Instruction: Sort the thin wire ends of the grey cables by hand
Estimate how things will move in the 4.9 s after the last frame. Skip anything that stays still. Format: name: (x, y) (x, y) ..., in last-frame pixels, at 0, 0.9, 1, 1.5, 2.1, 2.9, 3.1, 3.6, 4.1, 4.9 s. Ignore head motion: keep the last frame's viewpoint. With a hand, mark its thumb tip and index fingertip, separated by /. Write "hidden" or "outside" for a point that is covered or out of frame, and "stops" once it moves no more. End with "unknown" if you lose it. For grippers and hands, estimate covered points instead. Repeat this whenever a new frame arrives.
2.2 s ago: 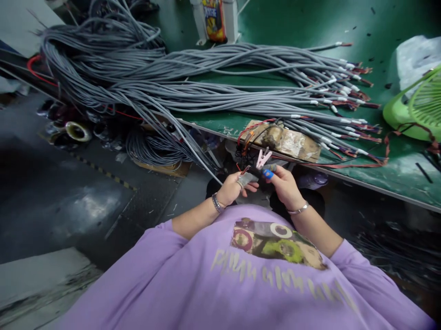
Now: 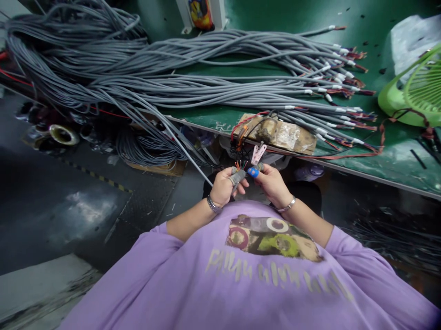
left hand: (248, 171)/(243, 177) (253, 176)/(245, 185) (252, 175)/(245, 184) (259, 177)/(249, 182) (263, 174)/(251, 180) (255, 178)/(247, 185) (254, 171)/(247, 179) (261, 170)/(252, 179) (260, 172)/(252, 181) (257, 169)/(248, 178)
right hand: (248, 170)/(254, 174) (250, 167)/(257, 170) (259, 161)/(265, 166) (269, 142)/(256, 155) (264, 138)/(255, 154) (267, 139)/(255, 153) (262, 142)/(255, 153) (270, 139)/(261, 155) (270, 135)/(254, 151) (264, 137)/(252, 152)

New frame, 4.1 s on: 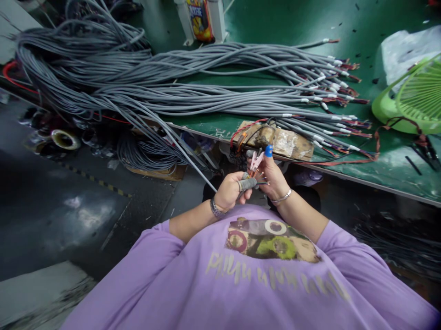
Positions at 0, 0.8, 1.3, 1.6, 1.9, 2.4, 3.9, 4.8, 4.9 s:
left hand: (259, 178)/(251, 187) (256, 176)/(247, 184) (256, 178)/(248, 187) (253, 179)/(248, 187) (255, 175)/(249, 183) (256, 176)/(249, 184) (252, 180)/(246, 188) stops
right hand: (269, 142)/(253, 157) (262, 144)/(251, 159) (267, 144)/(253, 158) (261, 149)/(253, 156) (268, 152)/(259, 164) (269, 145)/(257, 160) (263, 146)/(253, 160) (262, 169)/(252, 174) (257, 177)/(252, 176)

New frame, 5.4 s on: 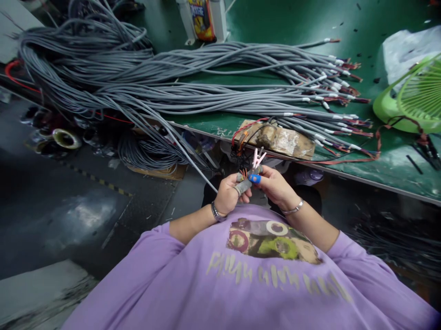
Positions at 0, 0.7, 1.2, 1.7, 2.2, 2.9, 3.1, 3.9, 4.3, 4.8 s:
right hand: (251, 178)/(251, 175) (249, 178)/(251, 178) (256, 173)/(253, 175) (250, 178)/(249, 175) (250, 175)/(252, 177) (267, 145)/(253, 158) (265, 145)/(254, 157) (255, 176)/(249, 174) (251, 176)/(250, 174) (259, 173)/(256, 174)

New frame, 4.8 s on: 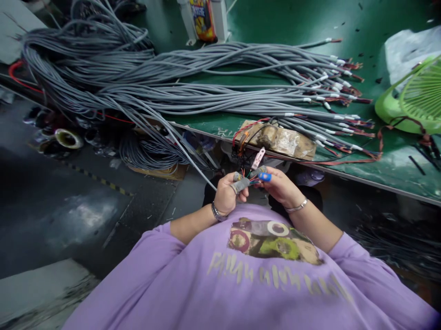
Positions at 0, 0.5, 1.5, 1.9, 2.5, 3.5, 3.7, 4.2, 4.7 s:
right hand: (260, 173)/(256, 174) (267, 151)/(259, 165) (261, 177)/(258, 182) (255, 180)/(257, 181) (260, 174)/(259, 178) (261, 174)/(256, 178) (254, 180)/(256, 178) (247, 176)/(252, 179) (243, 175)/(245, 174)

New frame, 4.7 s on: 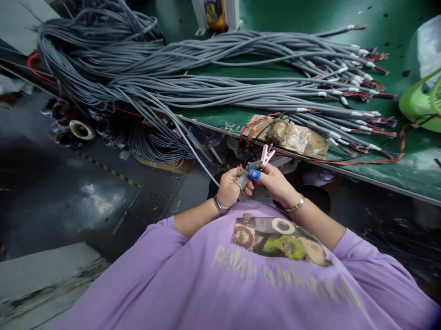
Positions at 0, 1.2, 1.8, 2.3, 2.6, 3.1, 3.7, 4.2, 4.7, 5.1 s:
left hand: (251, 174)/(248, 179) (248, 171)/(244, 177) (247, 172)/(244, 177) (244, 167)/(240, 173) (246, 172)/(243, 177) (246, 174)/(244, 178) (262, 172)/(254, 178) (262, 173)/(254, 180) (259, 175)/(252, 180) (262, 170)/(254, 176)
right hand: (249, 171)/(251, 171) (250, 169)/(255, 175) (251, 173)/(256, 176) (247, 188)/(253, 188) (261, 176)/(260, 175) (260, 174)/(266, 177) (279, 145)/(265, 158) (280, 138)/(263, 152) (276, 143)/(262, 155) (277, 138)/(264, 152)

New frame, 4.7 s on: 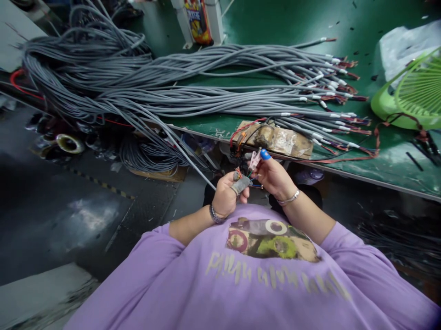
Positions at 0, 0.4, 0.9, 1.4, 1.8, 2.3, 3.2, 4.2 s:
right hand: (264, 147)/(252, 159) (264, 142)/(254, 156) (272, 144)/(252, 161) (261, 147)/(252, 159) (259, 148)/(252, 156) (260, 171)/(251, 177) (265, 146)/(252, 159) (262, 171)/(251, 175)

